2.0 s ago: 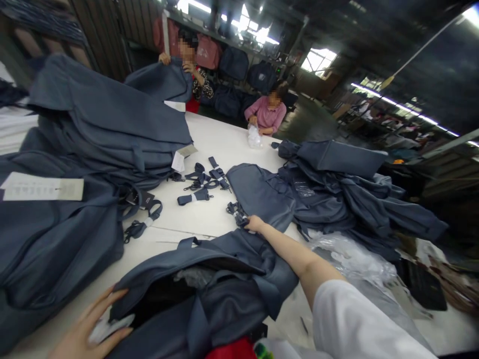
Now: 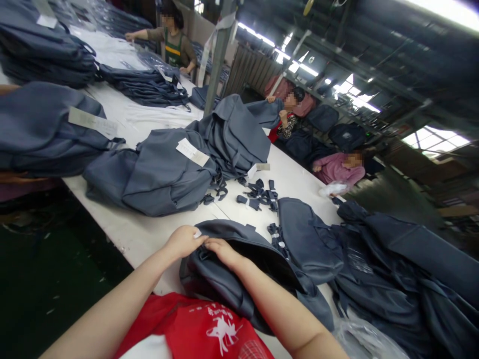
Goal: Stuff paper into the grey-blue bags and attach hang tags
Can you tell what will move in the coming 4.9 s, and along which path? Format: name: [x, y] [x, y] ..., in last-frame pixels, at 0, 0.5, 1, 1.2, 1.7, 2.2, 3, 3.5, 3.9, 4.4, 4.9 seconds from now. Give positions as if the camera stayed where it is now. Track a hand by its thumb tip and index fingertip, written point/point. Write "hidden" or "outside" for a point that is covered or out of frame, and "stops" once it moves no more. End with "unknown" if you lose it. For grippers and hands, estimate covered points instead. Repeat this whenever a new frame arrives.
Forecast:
grey-blue zip bag with handles: [247, 274] [251, 274] [253, 274] [253, 275] [253, 274] [248, 270] [249, 274] [249, 277] [252, 274] [266, 288] [300, 317]
crumpled white cloth: [197, 233] [191, 239] [187, 244] [182, 255] [169, 266] [172, 247] [184, 250] [194, 267] [222, 253] [254, 277] [302, 287]
left hand: [206, 235]/[196, 243] [204, 239]/[194, 250] [197, 247]/[187, 255] [198, 245]/[189, 256] [182, 242]/[178, 257] [183, 243]/[183, 244] [185, 247]/[186, 248] [204, 260]/[211, 254] [225, 260]/[237, 232] [265, 287]/[262, 278] [323, 304]/[311, 293]
right hand: [205, 243]/[200, 248] [199, 250]/[198, 249] [204, 246]/[200, 249] [206, 251]/[203, 251] [192, 254]/[196, 257] [194, 245]/[195, 249] [191, 244]/[192, 252] [241, 286]/[237, 272] [243, 297]/[246, 277] outside/[335, 348] outside/[343, 344]

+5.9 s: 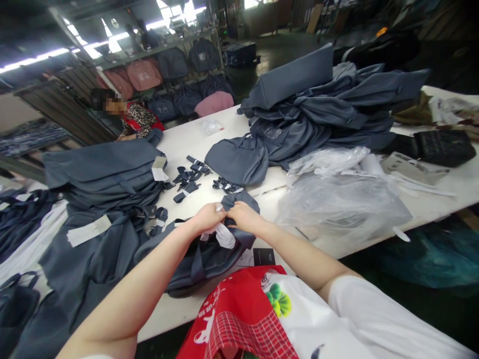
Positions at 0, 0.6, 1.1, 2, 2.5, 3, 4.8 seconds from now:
grey-blue zip bag with handles: [198, 247] [186, 238] [160, 217] [138, 265] [152, 254] hidden [233, 230]
crumpled white cloth: [222, 231] [197, 250] [138, 278] [159, 304] [171, 273] hidden hidden
bundled grey-blue strap: hidden hidden [251, 254] [224, 202] [247, 200] [245, 196] [245, 196]
translucent plastic bag of tags: [341, 209] [341, 209] [341, 209] [341, 209] [341, 209] [341, 209] [329, 202]
left hand: [224, 215]/[224, 217] [202, 225]/[199, 230] [146, 250]/[136, 260] [158, 288]/[154, 276] [164, 254]/[165, 257] unknown
right hand: [229, 228]/[228, 220] [218, 224]/[218, 215] [233, 259]/[236, 264] [193, 208]/[198, 210] [243, 202]/[241, 202] [253, 219]/[251, 220] [300, 174]/[305, 170]

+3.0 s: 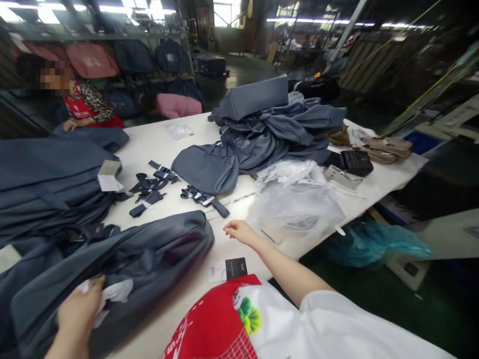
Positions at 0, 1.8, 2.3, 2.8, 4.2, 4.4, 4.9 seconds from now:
crumpled white cloth: hidden hidden hidden [205, 294] [224, 278] [232, 271] [223, 250]
translucent plastic bag of tags: [296, 209] [294, 208] [296, 212] [298, 216] hidden [319, 212] [319, 212]
black and white hang tag set: hidden hidden hidden hidden hidden [273, 220] [252, 226]
right hand: [226, 230]/[224, 231] [268, 184]/[272, 179] unknown

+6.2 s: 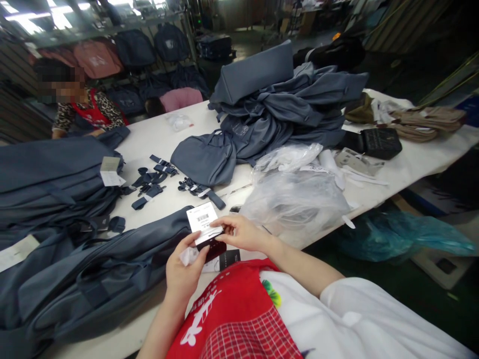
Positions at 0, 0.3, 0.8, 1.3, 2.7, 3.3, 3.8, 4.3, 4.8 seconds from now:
crumpled white cloth: [189, 256] [189, 259] [186, 261] [180, 266] [185, 259] [193, 258] stops
black and white hang tag set: [206, 225] [204, 236] [215, 256] [217, 265] [209, 255] [213, 253] [214, 262] [211, 262] [209, 260]
left hand: [207, 248]/[199, 235] [204, 250]/[202, 244] [206, 257]/[206, 256] [202, 264]/[203, 266] [200, 249]/[201, 251] [205, 250]/[205, 246] [207, 250]/[205, 251] [204, 253]/[200, 251] [200, 256]/[207, 248]
right hand: [216, 240]/[210, 227] [230, 236]/[224, 234] [226, 222]/[221, 221] [207, 229]/[206, 230] [209, 236]/[212, 240] [220, 216]/[217, 226] [211, 223]/[209, 232] [212, 221]/[210, 231] [213, 219]/[211, 226]

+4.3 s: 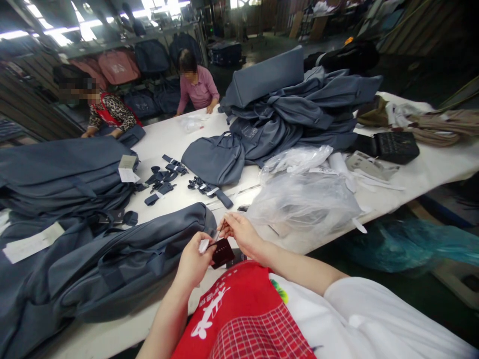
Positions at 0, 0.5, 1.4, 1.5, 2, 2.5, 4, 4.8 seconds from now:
grey-blue zip bag with handles: [126, 264] [126, 264] [129, 263] [123, 262] [101, 286] [104, 283] [113, 277] [110, 277]
crumpled white cloth: [204, 245] [205, 247] [136, 309] [129, 308] [143, 273] [134, 283] [148, 287] [138, 278]
black and white hang tag set: [222, 252] [219, 250] [156, 305] [149, 304] [153, 292] [143, 302] [160, 277] [174, 265]
left hand: [215, 244]/[211, 242] [212, 247]/[218, 240] [151, 289]/[157, 290] [144, 289]/[151, 287] [151, 262]/[156, 263] [146, 266]/[153, 268] [149, 262]/[159, 269] [140, 255]/[146, 266]
right hand: [224, 214]/[221, 223] [225, 212]/[222, 219] [148, 267]/[153, 262] [134, 260]/[145, 263] [123, 262]/[137, 266] [156, 255]/[146, 265] [173, 245]/[172, 254] [192, 258]/[195, 261]

